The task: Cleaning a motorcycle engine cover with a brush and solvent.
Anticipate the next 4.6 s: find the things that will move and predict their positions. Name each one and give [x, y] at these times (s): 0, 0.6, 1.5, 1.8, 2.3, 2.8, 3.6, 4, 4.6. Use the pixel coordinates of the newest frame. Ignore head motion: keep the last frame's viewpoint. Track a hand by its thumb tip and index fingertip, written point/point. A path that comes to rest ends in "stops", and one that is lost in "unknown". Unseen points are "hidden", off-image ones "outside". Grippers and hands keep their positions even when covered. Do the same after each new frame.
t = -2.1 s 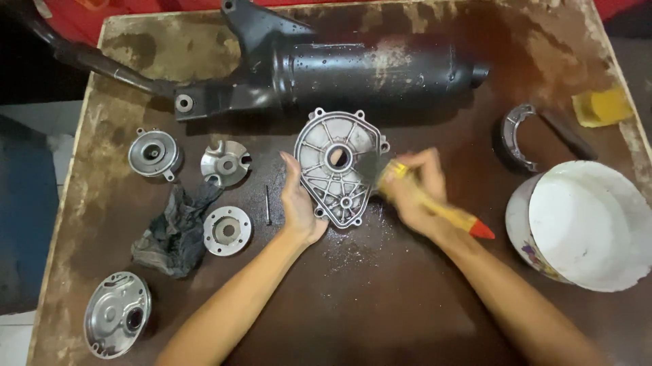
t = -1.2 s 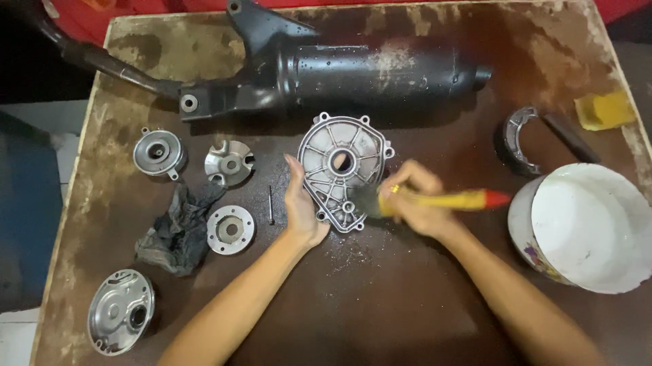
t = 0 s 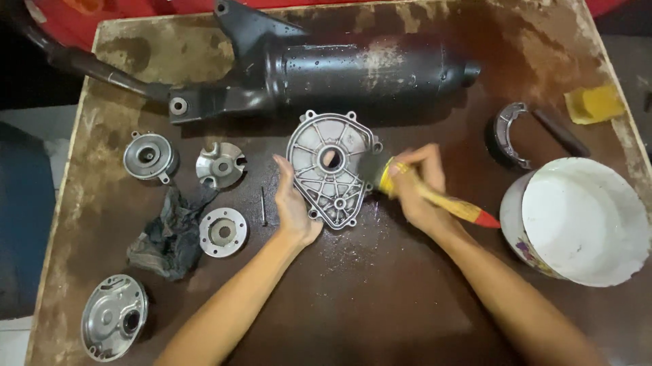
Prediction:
yellow paintbrush with red tip: [426, 192] [422, 207] [426, 188] [425, 187] [427, 189] [428, 189] [429, 185] [421, 209] [426, 200]
left hand: [277, 158]/[296, 152] [282, 157]/[317, 145] [279, 158]/[303, 147] [277, 157]/[320, 145] [285, 158]/[305, 146] [282, 157]/[318, 148] [283, 158]/[314, 148] [283, 161]/[297, 150] [284, 158]/[310, 147]
right hand: [402, 163]/[411, 156] [384, 184]/[398, 181] [386, 175]/[393, 172] [392, 168]/[400, 163] [388, 175]/[396, 171] [386, 177]/[391, 177] [394, 172]/[397, 170] [387, 185]/[396, 183] [376, 200]/[385, 196]

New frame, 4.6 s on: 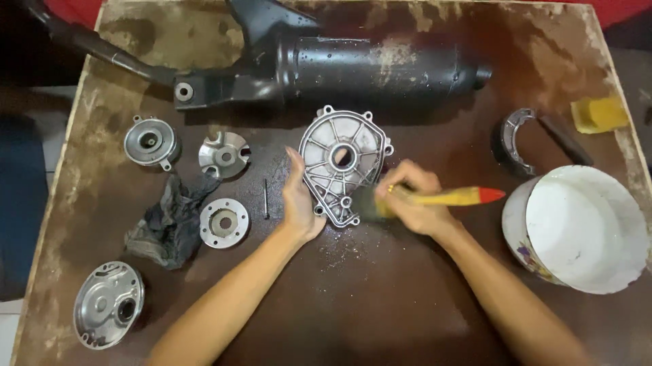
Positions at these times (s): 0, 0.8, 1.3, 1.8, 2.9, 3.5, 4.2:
silver engine cover: [342, 166] [350, 172] [353, 181] [355, 179] stops
yellow paintbrush with red tip: [428, 199] [398, 203] [395, 179] [405, 162] [405, 172] [402, 178] [396, 211]
left hand: [287, 151]/[312, 141] [299, 160]/[303, 147] [299, 154]/[343, 137] [301, 152]/[339, 127] [304, 152]/[349, 138] [303, 145]/[345, 124] [302, 150]/[343, 125]
right hand: [378, 198]/[387, 194] [348, 201]/[352, 194] [353, 156]/[363, 146] [359, 143]/[364, 132] [355, 180]/[356, 174] [355, 180]/[357, 164] [349, 210]/[349, 191]

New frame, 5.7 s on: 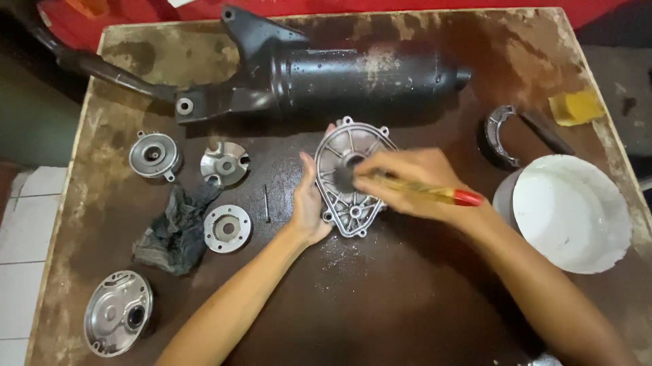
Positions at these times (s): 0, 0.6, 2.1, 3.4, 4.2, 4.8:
silver engine cover: [354, 176] [344, 166] [342, 189] [360, 191] [349, 187] [328, 182]
yellow paintbrush with red tip: [407, 187] [433, 198] [399, 222] [419, 180] [425, 178] [555, 209]
left hand: [297, 154]/[341, 144] [287, 147]/[332, 128] [299, 142]/[366, 134] [321, 149]/[376, 151] [302, 153]/[363, 143] [286, 147]/[349, 142]
right hand: [360, 203]/[360, 192] [389, 175]/[394, 164] [353, 199]/[354, 185] [380, 146]/[386, 137] [375, 162]/[379, 159] [477, 180]/[482, 179]

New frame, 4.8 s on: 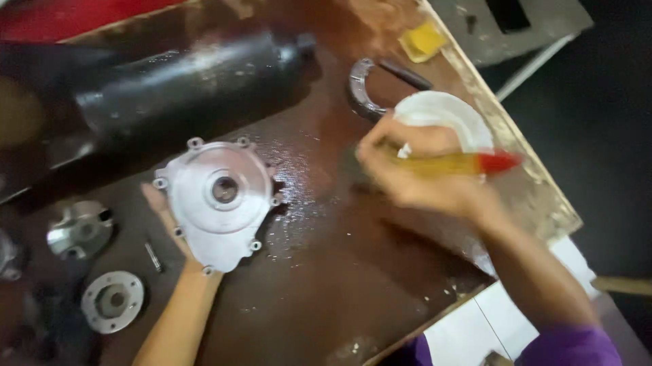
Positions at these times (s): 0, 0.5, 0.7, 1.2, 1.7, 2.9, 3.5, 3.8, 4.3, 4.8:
silver engine cover: [217, 201] [230, 193] [235, 190] [247, 195] [243, 193] [248, 195] [257, 199] [259, 195] [260, 201] [253, 193]
yellow paintbrush with red tip: [440, 166] [472, 123] [537, 109] [329, 184] [339, 177] [308, 202] [306, 190] [302, 185] [305, 198] [300, 209]
left hand: [144, 181]/[228, 148] [155, 169]/[232, 139] [159, 168]/[242, 137] [165, 180]/[239, 146] [164, 176]/[242, 140] [178, 173]/[251, 141] [193, 166]/[267, 151] [196, 163]/[265, 151] [200, 164]/[265, 153] [186, 166]/[251, 153]
right hand: [364, 156]/[370, 153] [438, 136]/[441, 131] [472, 101]/[479, 101] [272, 184]/[275, 172] [275, 181]/[277, 172] [245, 214]/[237, 202] [245, 197]/[236, 184] [242, 196]/[235, 183] [246, 202]/[236, 189] [245, 200]/[236, 181]

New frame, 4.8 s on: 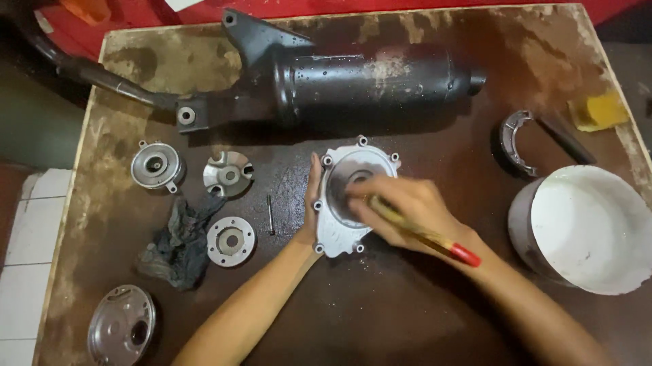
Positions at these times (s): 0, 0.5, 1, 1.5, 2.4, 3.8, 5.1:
yellow paintbrush with red tip: [405, 224] [411, 201] [415, 213] [401, 235] [408, 234] [406, 215] [405, 226]
right hand: [358, 200]/[357, 181] [362, 190]/[363, 173] [360, 210]/[356, 194] [356, 225]/[350, 208] [358, 224]/[354, 210] [359, 217]/[354, 200] [355, 220]/[350, 201]

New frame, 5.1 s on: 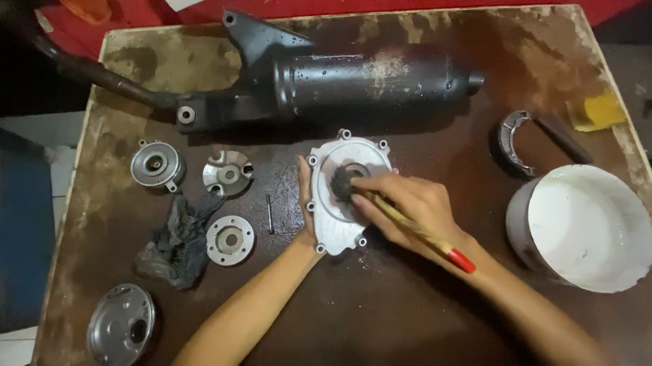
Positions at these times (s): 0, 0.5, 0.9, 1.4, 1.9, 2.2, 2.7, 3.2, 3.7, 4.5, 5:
silver engine cover: [347, 192] [349, 198] [356, 198] stops
yellow paintbrush with red tip: [402, 223] [398, 232] [406, 221] [406, 223] [398, 236] [399, 238] [401, 223] [405, 214] [409, 222] [407, 229] [402, 230]
left hand: [291, 157]/[364, 148] [295, 162]/[368, 154] [308, 158]/[367, 153] [309, 159]/[359, 146] [311, 160]/[366, 157] [310, 161]/[370, 169] [314, 160]/[367, 161] [310, 160]/[365, 152] [312, 159]/[363, 147] [307, 162]/[361, 151] [309, 162]/[363, 153]
right hand: [353, 218]/[348, 199] [350, 231]/[340, 213] [353, 213]/[350, 195] [353, 219]/[347, 201] [355, 222]/[349, 205] [353, 221]/[347, 206] [355, 209]/[352, 189] stops

